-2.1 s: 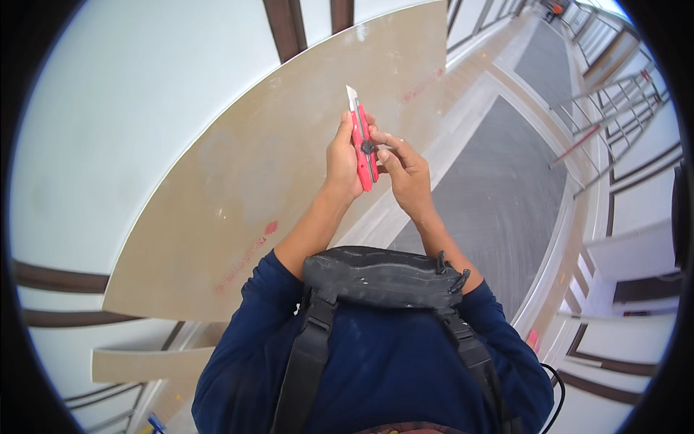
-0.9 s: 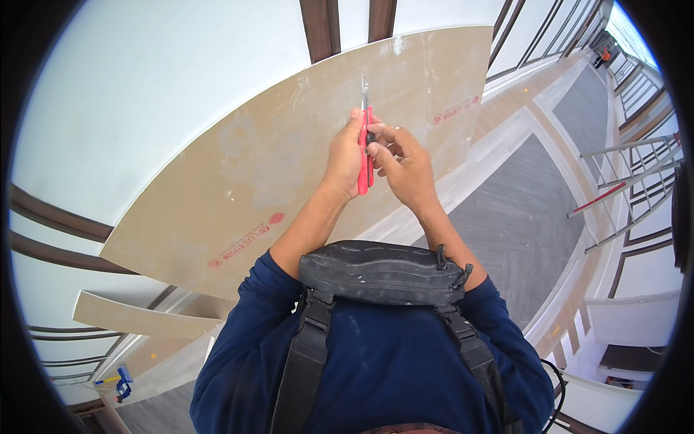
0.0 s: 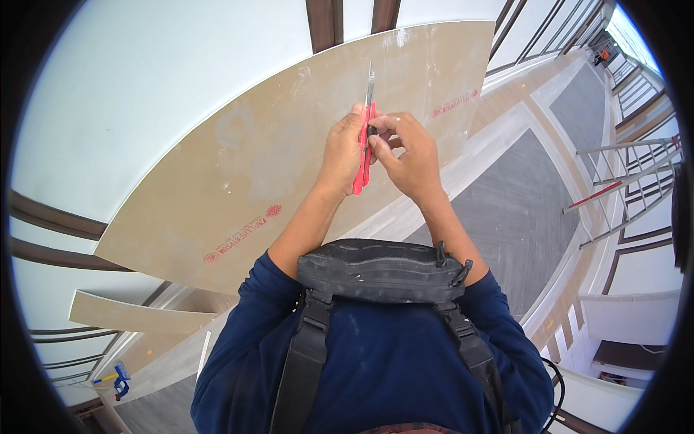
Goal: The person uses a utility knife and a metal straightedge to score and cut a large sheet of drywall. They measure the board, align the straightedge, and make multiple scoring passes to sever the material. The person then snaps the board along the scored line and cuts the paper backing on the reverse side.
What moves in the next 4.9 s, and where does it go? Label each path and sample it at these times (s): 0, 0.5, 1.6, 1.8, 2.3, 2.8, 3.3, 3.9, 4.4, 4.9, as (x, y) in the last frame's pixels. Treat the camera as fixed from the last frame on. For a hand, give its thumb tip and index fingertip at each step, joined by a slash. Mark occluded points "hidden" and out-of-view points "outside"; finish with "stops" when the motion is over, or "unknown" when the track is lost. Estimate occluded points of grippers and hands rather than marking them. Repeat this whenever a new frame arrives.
red utility knife: (365, 136) (362, 142) (360, 145) (356, 143) (356, 149) (356, 149) (356, 151) (346, 149) (358, 155) (356, 156)
left hand: (354, 105)/(380, 121) (354, 97)/(377, 113) (353, 103)/(374, 119) (347, 103)/(371, 116) (350, 110)/(371, 128) (353, 112)/(371, 128) (350, 112)/(369, 129) (330, 110)/(359, 120) (347, 120)/(374, 138) (350, 125)/(372, 136)
right hand: (374, 140)/(374, 121) (372, 172)/(366, 154) (370, 169)/(364, 158) (367, 169)/(365, 157) (367, 169)/(364, 156) (362, 173)/(357, 157) (363, 168)/(360, 162) (357, 177)/(355, 162) (364, 152)/(367, 146) (371, 155)/(366, 138)

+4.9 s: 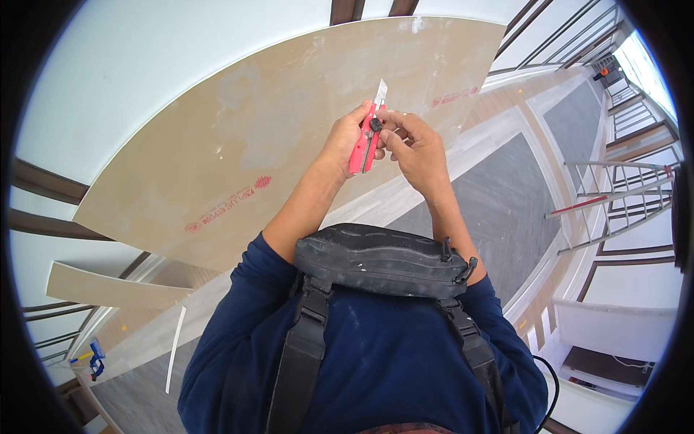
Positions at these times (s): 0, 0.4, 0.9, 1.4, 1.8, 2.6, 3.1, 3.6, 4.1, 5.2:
red utility knife: (370, 132) (373, 129) (372, 130) (387, 119) (378, 131) (386, 132) (396, 121) (388, 132) (387, 132) (375, 125)
left hand: (366, 101)/(387, 115) (360, 96)/(393, 106) (355, 98)/(391, 105) (370, 110)/(393, 108) (359, 129)/(387, 115) (372, 131)/(392, 112) (388, 115)/(398, 110) (380, 107)/(402, 110) (373, 106)/(400, 112) (361, 106)/(381, 103)
right hand: (387, 133)/(383, 116) (388, 129)/(386, 125) (387, 127)/(387, 127) (387, 143)/(403, 130) (379, 153)/(394, 140) (387, 156)/(399, 140) (393, 147)/(402, 130) (393, 142)/(398, 133) (396, 138)/(402, 129) (386, 141)/(392, 130)

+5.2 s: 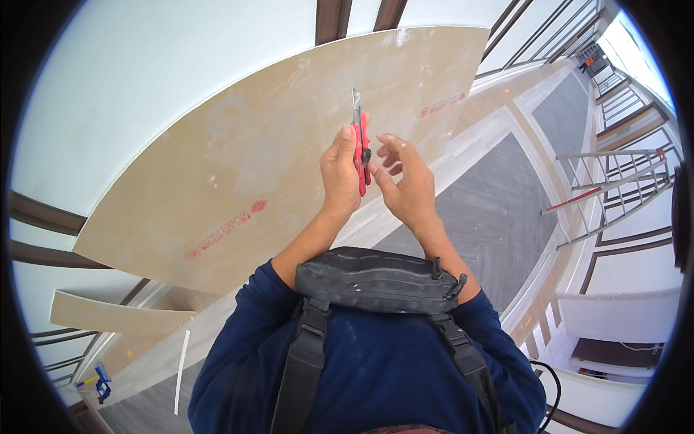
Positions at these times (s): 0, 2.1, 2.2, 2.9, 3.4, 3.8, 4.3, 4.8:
red utility knife: (361, 146) (364, 162) (364, 161) (358, 162) (356, 159) (369, 158) (346, 52) (378, 60)
left hand: (346, 129)/(366, 122) (356, 129)/(374, 139) (355, 130)/(373, 141) (346, 135)/(367, 139) (334, 124)/(342, 130) (274, 115)/(272, 117) (147, 176)/(134, 162) (149, 172)/(135, 163)
right hand: (373, 162)/(378, 150) (370, 154)/(377, 163) (370, 153)/(375, 163) (366, 155)/(370, 164) (359, 169)/(355, 165) (361, 164)/(360, 158) (330, 57)/(334, 55) (360, 54)/(359, 59)

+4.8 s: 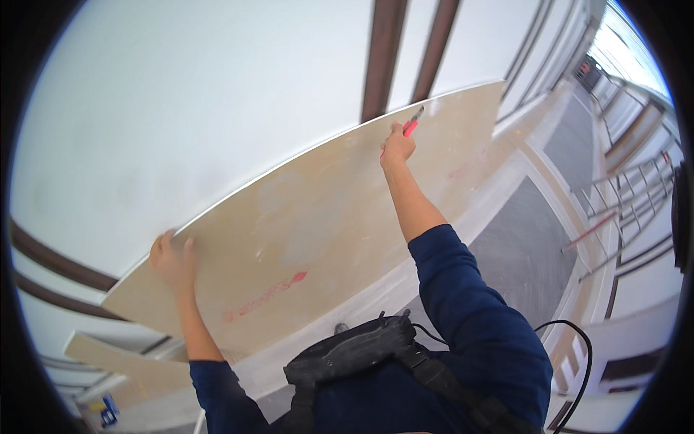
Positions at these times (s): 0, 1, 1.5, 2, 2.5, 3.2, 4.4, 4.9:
red utility knife: (409, 128) (443, 117) (512, 218) (527, 324) (508, 356) (506, 374) outside outside
large drywall sheet: (317, 228) (357, 228) (382, 273) (464, 344) (443, 374) (376, 409) stops
left hand: (184, 242)/(168, 231) (112, 261)/(104, 275) (221, 367)/(221, 349) (364, 433)/(364, 426) outside outside outside outside
right hand: (391, 123)/(390, 128) (426, 112)/(446, 123) (505, 203)/(501, 209) (525, 315)/(526, 315) (506, 348)/(507, 348) (501, 374)/(500, 371) outside outside

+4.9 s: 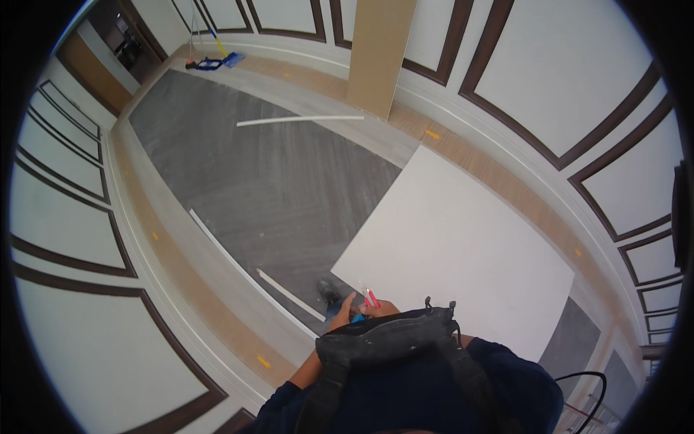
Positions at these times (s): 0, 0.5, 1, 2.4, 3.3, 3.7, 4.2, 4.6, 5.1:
red utility knife: (372, 298) (316, 207) (320, 144) (312, 223) (356, 240) (369, 239) (371, 247) stops
blue tape measure: (358, 318) (291, 232) (287, 161) (405, 200) (393, 232) stops
left hand: (369, 322)/(355, 294) (300, 236)/(302, 220) (290, 169)/(297, 158) (403, 201)/(404, 200) (394, 231)/(395, 229) (395, 227)/(397, 223) stops
right hand: (363, 308)/(365, 308) (302, 227)/(306, 224) (304, 155)/(309, 153) (316, 219)/(315, 219) (360, 238)/(360, 240) (370, 237)/(369, 241) (372, 245)/(369, 248) stops

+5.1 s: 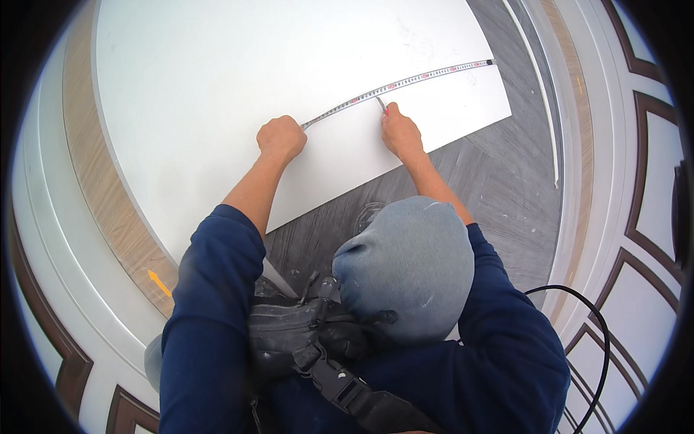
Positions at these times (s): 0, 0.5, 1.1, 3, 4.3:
red utility knife: (386, 112) (384, 109) (418, 112) (367, 1) outside
blue tape measure: (300, 129) (299, 130) (291, 110) (207, 96) outside
left hand: (292, 134)/(288, 138) (299, 129)/(287, 137) (289, 114)/(283, 120) (210, 87)/(211, 96) outside
right hand: (385, 116)/(392, 117) (389, 117)/(391, 116) (411, 108)/(418, 104) (364, 0)/outside outside

